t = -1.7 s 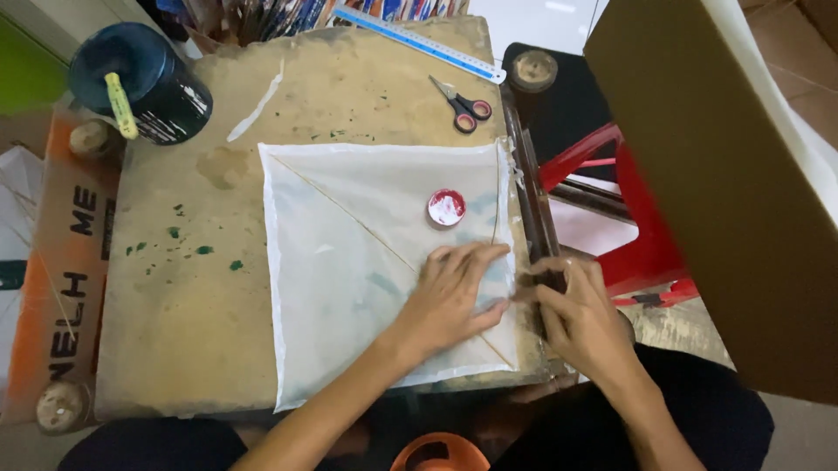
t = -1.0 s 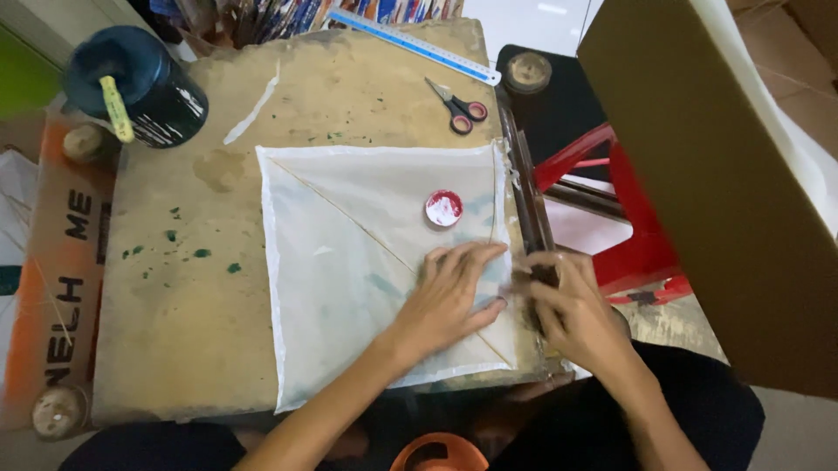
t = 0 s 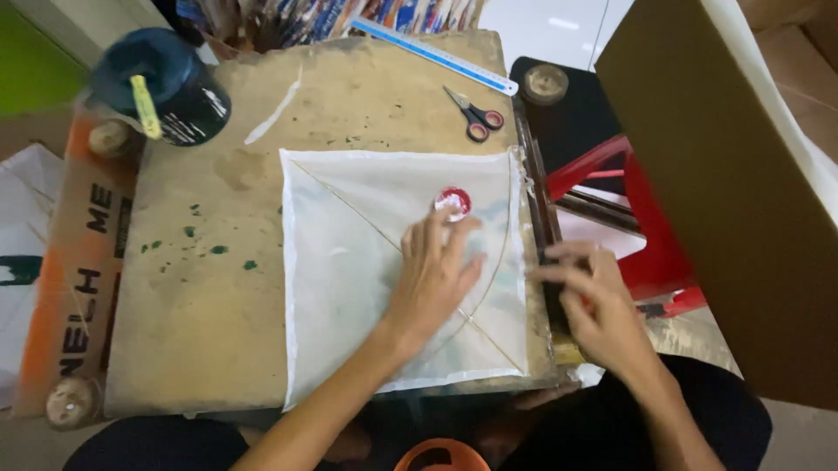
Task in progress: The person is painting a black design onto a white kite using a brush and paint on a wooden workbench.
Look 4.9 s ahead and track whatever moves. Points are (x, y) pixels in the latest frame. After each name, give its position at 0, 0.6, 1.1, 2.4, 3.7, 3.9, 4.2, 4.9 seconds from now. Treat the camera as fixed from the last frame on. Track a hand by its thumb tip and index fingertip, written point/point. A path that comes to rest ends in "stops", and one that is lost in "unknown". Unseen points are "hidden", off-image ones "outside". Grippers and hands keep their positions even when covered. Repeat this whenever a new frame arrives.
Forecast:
left hand: (482, 260)/(478, 223) (517, 341)/(516, 287) (523, 347)/(520, 285) (465, 250)/(444, 206) (523, 372)/(523, 299) (525, 381)/(522, 301) stops
right hand: (570, 294)/(532, 279) (558, 329)/(527, 324) (556, 332)/(539, 338) (573, 332)/(537, 313) (559, 350)/(532, 347) (559, 352)/(528, 353) (565, 369)/(531, 364) (565, 369)/(531, 369)

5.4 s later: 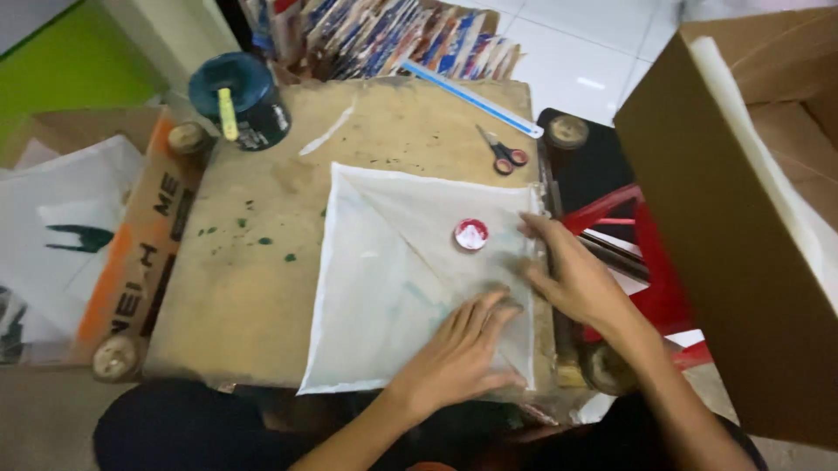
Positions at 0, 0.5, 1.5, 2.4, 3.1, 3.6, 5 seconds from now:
white diamond kite with bamboo frame: (424, 280) (424, 280) (424, 280) (428, 276) (375, 247) (410, 263) (401, 275)
small red cap of white glue: (471, 234) (475, 220) (466, 156) (466, 156) (466, 156) hidden hidden
left hand: (522, 382)/(515, 310) (463, 231)/(464, 191) (526, 337)/(537, 312) (515, 380)/(539, 382) (335, 399)/(374, 365) (468, 391)/(477, 363) (466, 404)/(465, 386)
right hand: (527, 268)/(525, 217) (470, 244)/(479, 178) (521, 183)/(513, 155) (518, 187)/(501, 165) (528, 287)/(517, 251) (512, 365)/(526, 333) (499, 423)/(493, 381)

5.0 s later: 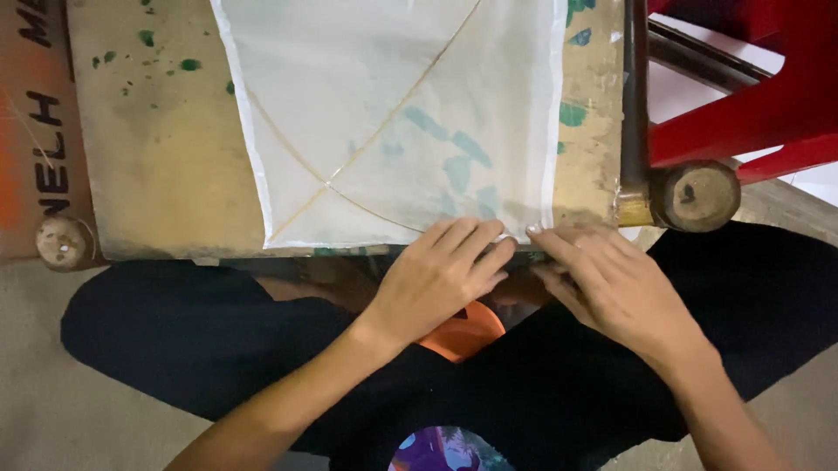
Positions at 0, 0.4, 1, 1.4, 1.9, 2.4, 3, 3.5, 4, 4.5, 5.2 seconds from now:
white diamond kite with bamboo frame: (399, 98) (401, 88) (393, 74) (388, 65) (397, 69) (399, 75) (396, 83) (388, 71) (382, 73) stops
left hand: (500, 263)/(501, 244) (512, 257)/(508, 208) (502, 236)/(507, 197) (519, 213)/(524, 207) (522, 207)/(523, 216) (515, 219)/(519, 223) (515, 224)/(507, 223) (513, 223)/(498, 199) (512, 221)/(496, 200) (507, 225)/(495, 201) (458, 230)/(450, 222)
right hand: (541, 279)/(537, 234) (561, 249)/(568, 193) (566, 231)/(556, 190) (578, 231)/(580, 178) (554, 239)/(565, 214) (553, 234)/(561, 224) (551, 239)/(559, 230) (552, 228)/(575, 190) (539, 217)/(575, 186) (555, 221)/(589, 186) (491, 245)/(488, 199)

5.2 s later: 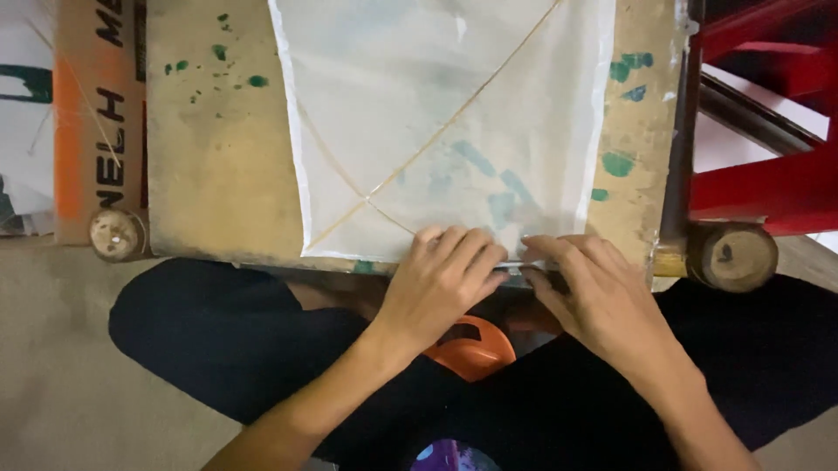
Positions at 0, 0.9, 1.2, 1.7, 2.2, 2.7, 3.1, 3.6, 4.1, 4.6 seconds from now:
left hand: (498, 265)/(494, 258) (500, 252)/(502, 234) (499, 255)/(504, 235) (460, 272)/(463, 240) (450, 249)/(464, 231) (461, 248)/(465, 225) (465, 250)/(474, 213) (411, 259)/(416, 230) (403, 240)/(408, 224) (402, 237)/(411, 222)
right hand: (530, 284)/(532, 240) (536, 260)/(548, 209) (542, 260)/(576, 206) (486, 277)/(496, 233) (485, 265)/(489, 227) (480, 259)/(486, 225) (480, 258)/(488, 221) (451, 269)/(451, 233) (462, 250)/(458, 229) (458, 272)/(443, 251)

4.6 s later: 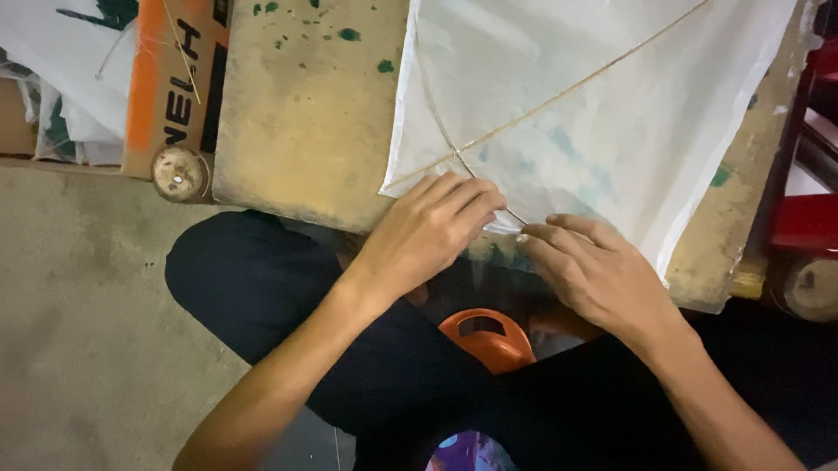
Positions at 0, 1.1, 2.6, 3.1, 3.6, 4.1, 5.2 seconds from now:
white diamond kite with bamboo frame: (571, 92) (574, 88) (579, 89) (572, 89) (541, 75) stops
left hand: (487, 216)/(500, 201) (503, 221)/(500, 213) (544, 233)/(551, 195) (542, 233)/(547, 198) (509, 243)/(512, 207) (479, 244)/(469, 227) (490, 239)/(483, 211)
right hand: (532, 260)/(524, 236) (537, 233)/(558, 189) (563, 238)/(595, 199) (594, 245)/(652, 209) (667, 216)/(707, 157) (516, 254)/(522, 207) (523, 232)/(541, 179)

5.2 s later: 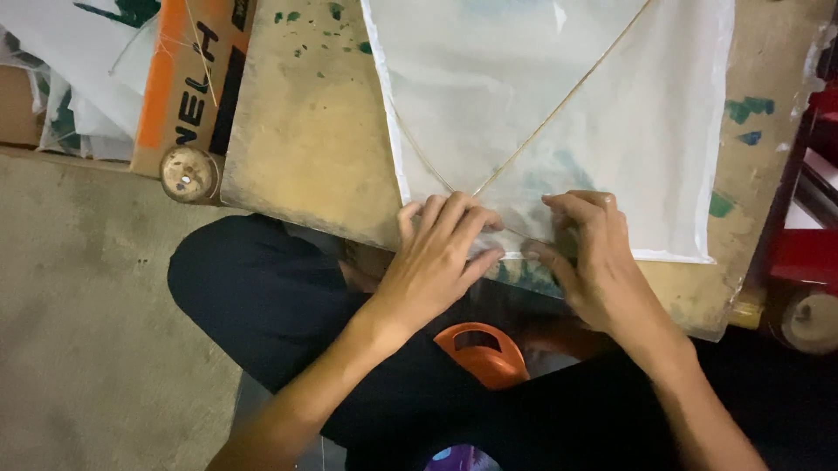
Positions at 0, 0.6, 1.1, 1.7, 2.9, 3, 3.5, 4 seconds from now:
white diamond kite with bamboo frame: (553, 97) (548, 94) (547, 106) (538, 112) (503, 94) (507, 88) (499, 91) (503, 94)
left hand: (499, 256)/(494, 229) (490, 251)/(492, 230) (432, 265)/(435, 246) (410, 253)/(412, 230) (411, 245)/(426, 226) (402, 249)/(415, 227) (386, 267)/(383, 239) (391, 260)/(392, 243)
right hand: (531, 251)/(552, 201) (528, 252)/(555, 192) (478, 266)/(488, 216) (432, 252)/(434, 197) (470, 232)/(482, 177) (461, 250)/(465, 198) (419, 253)/(410, 205) (422, 249)/(410, 210)

